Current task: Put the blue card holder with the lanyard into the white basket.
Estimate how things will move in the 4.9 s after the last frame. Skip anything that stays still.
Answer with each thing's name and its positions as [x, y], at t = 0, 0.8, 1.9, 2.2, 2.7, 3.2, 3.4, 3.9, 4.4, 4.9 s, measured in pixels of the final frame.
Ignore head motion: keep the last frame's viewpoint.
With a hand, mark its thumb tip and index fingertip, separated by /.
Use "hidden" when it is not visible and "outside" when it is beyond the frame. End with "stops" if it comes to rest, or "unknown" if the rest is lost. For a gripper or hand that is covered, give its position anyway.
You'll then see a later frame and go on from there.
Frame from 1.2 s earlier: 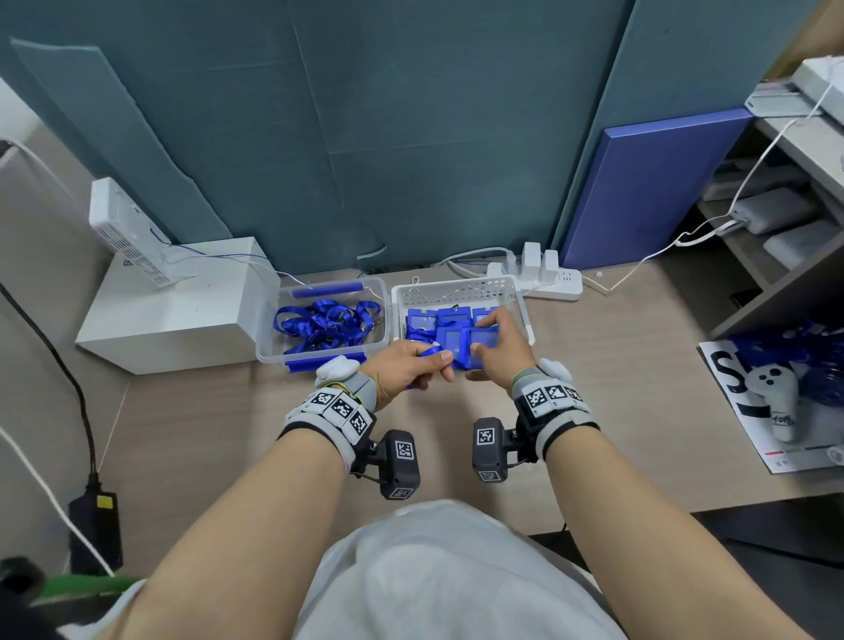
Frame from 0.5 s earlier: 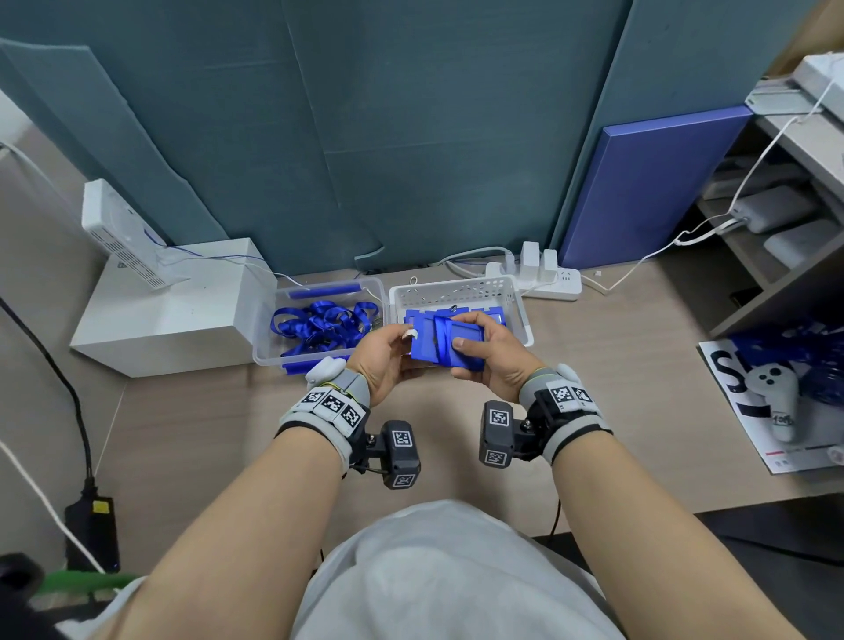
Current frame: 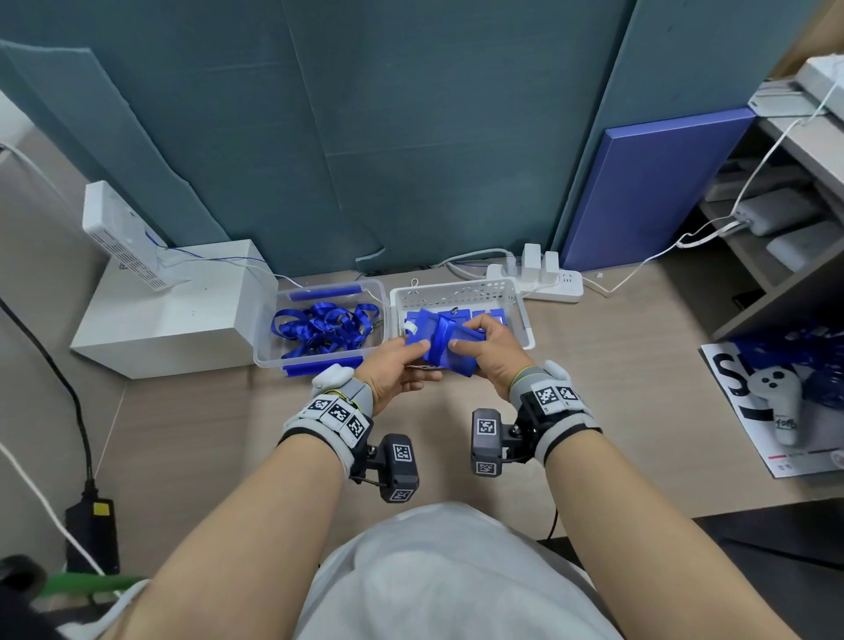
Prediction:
blue card holder with lanyard: [444, 342] [443, 395] [440, 400] [441, 400] [436, 379] [458, 342] [455, 356] [434, 363] [434, 370] [423, 353]
left hand: [427, 341]/[432, 346] [437, 376]/[430, 361] [440, 378]/[433, 366] [440, 378]/[435, 369] [425, 357]/[421, 363] [407, 376]/[412, 391] [408, 367]/[410, 382] [424, 349]/[427, 339] [421, 361]/[425, 358] [420, 360]/[426, 369]
right hand: [446, 347]/[460, 336] [431, 362]/[426, 356] [437, 366]/[435, 363] [435, 365]/[434, 362] [441, 377]/[439, 363] [473, 341]/[467, 330] [474, 348]/[467, 337] [443, 352]/[443, 349] [443, 376]/[440, 355] [435, 376]/[437, 362]

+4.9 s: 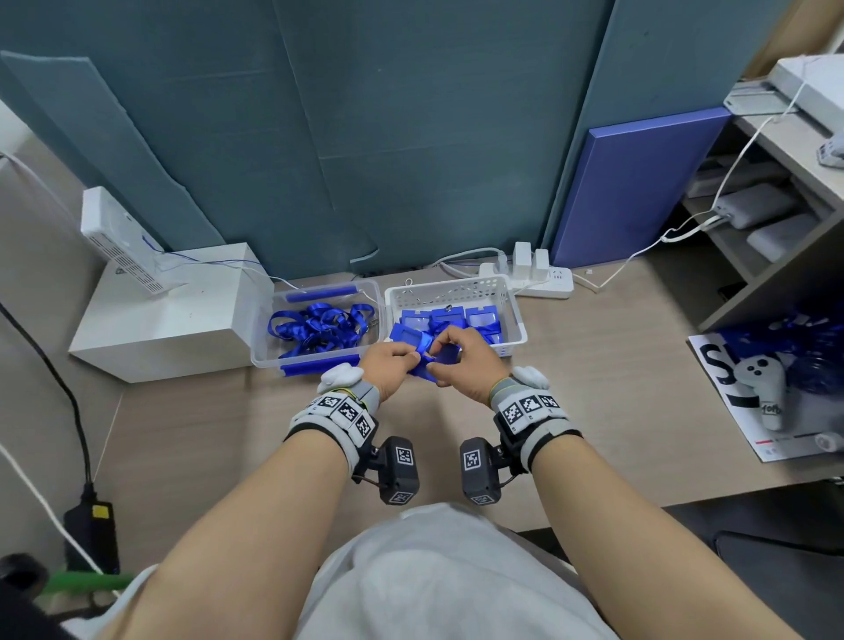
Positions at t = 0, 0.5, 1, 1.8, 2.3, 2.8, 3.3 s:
blue card holder with lanyard: [418, 347] [430, 344] [435, 341] [461, 301] [488, 318] stops
left hand: [416, 355]/[422, 364] [404, 348]/[410, 340] [421, 347]/[403, 324] [442, 296]/[440, 284] [478, 312]/[479, 304] [477, 308]/[475, 302] [456, 301]/[456, 295]
right hand: [430, 369]/[432, 356] [453, 355]/[456, 353] [473, 348]/[470, 345] [503, 301]/[510, 295] [517, 314]/[511, 291] [515, 312]/[515, 296] [519, 297]/[516, 287]

